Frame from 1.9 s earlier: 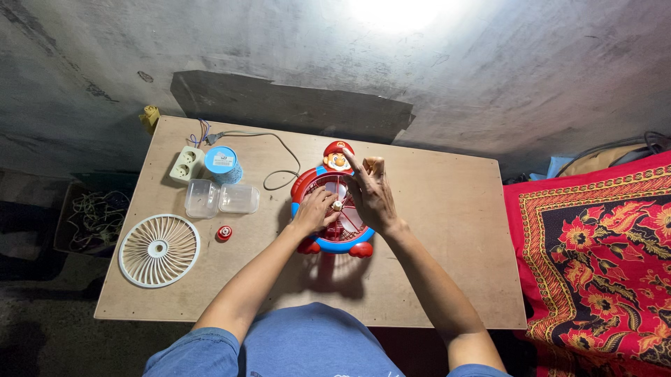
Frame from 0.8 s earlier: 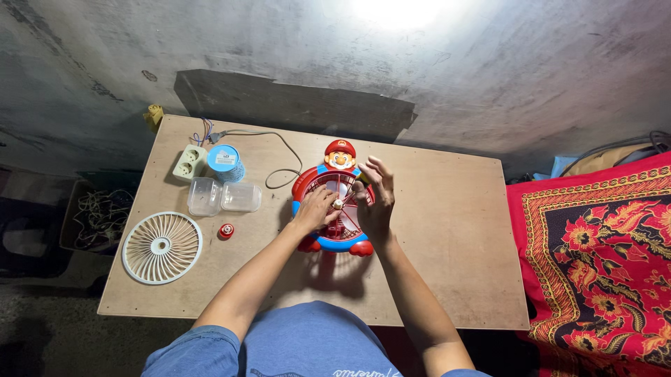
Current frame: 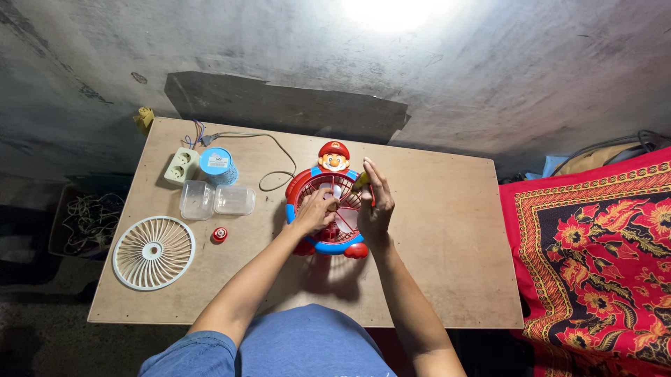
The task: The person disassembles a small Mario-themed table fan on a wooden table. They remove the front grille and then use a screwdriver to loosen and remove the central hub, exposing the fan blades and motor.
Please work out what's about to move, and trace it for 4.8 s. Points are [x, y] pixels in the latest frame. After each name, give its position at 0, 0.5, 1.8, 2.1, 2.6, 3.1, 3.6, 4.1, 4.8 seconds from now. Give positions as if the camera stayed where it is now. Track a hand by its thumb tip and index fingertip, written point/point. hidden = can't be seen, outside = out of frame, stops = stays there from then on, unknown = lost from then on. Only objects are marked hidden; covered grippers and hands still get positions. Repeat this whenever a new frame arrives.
right hand: [364, 184]/[365, 165] [367, 183]/[367, 163] [354, 179]/[362, 167] [362, 177]/[367, 158] [355, 176]/[363, 161] stops

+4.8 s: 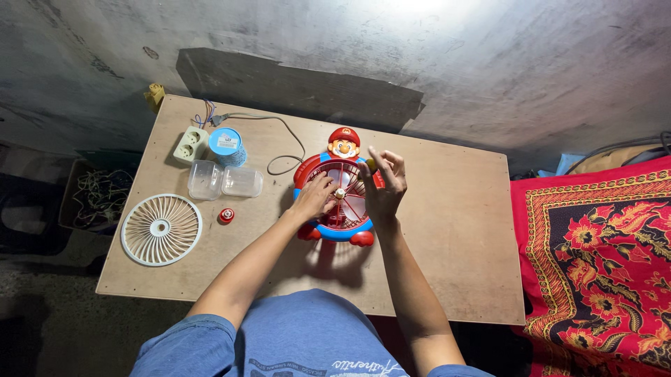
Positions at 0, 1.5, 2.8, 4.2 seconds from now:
left hand: [331, 204]/[337, 185] [331, 203]/[336, 185] [332, 204]/[338, 185] [366, 174]/[359, 153]
right hand: [362, 164]/[371, 149] [376, 163]/[379, 143] [371, 161]/[379, 141] [356, 161]/[371, 147]

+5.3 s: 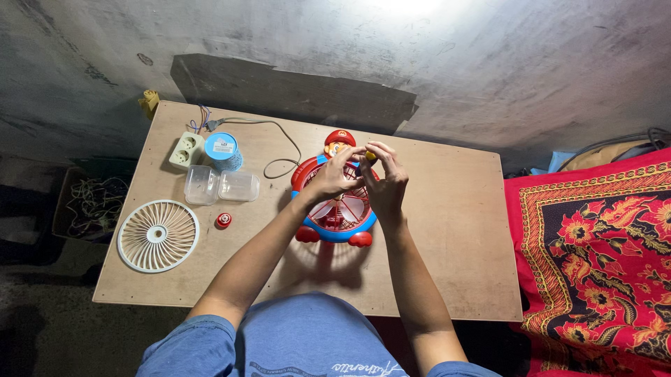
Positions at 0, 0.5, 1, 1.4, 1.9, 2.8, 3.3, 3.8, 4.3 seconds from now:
left hand: [366, 182]/[364, 152] [363, 177]/[360, 167] [359, 181]/[363, 149] [360, 176]/[360, 163] [357, 177]/[367, 163] [359, 177]/[366, 168] [364, 180]/[360, 154] [358, 175]/[359, 164] [358, 181]/[365, 160]

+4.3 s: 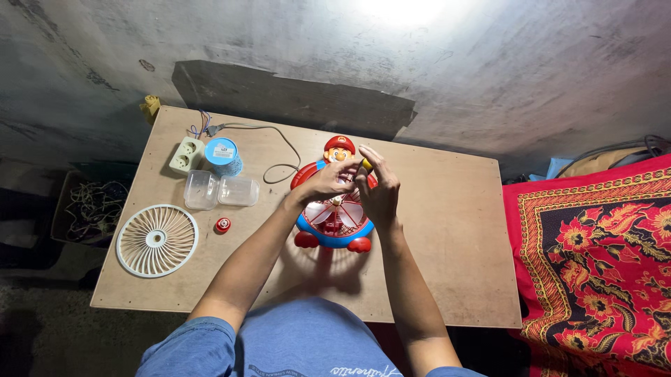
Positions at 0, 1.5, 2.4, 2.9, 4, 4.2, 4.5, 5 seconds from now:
right hand: [365, 169]/[363, 149] [358, 163]/[370, 152] [367, 166]/[369, 149] [356, 163]/[371, 155] [363, 167]/[366, 150] [365, 171]/[363, 152] [356, 165]/[377, 145] [373, 168]/[371, 149]

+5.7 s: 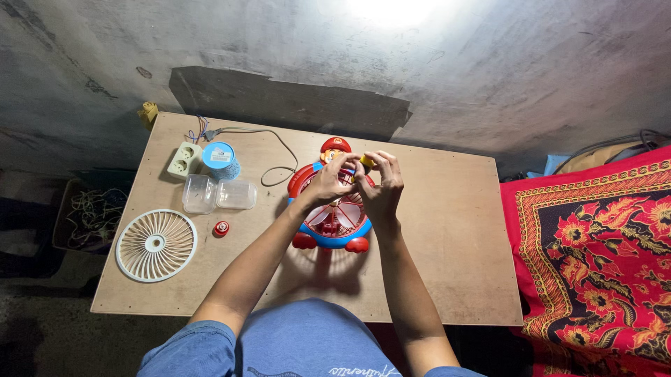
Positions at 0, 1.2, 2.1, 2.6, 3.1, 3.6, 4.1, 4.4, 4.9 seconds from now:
left hand: [358, 187]/[358, 159] [354, 183]/[363, 173] [354, 186]/[359, 178] [353, 191]/[361, 167] [356, 187]/[352, 177] [355, 185]/[364, 168] [358, 185]/[355, 170] [354, 187]/[363, 171] [354, 185]/[354, 171]

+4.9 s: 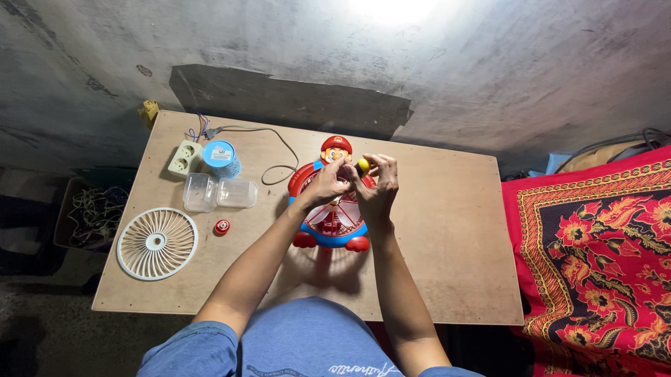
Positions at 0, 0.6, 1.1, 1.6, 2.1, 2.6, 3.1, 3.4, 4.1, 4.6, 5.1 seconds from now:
right hand: [350, 166]/[366, 153] [355, 169]/[370, 144] [359, 166]/[369, 153] [361, 169]/[363, 149] [355, 168]/[362, 154] [365, 167]/[364, 151] [359, 167]/[367, 155] [369, 167]/[367, 155] [362, 165]/[368, 154] [371, 166]/[376, 144] [361, 165]/[370, 154]

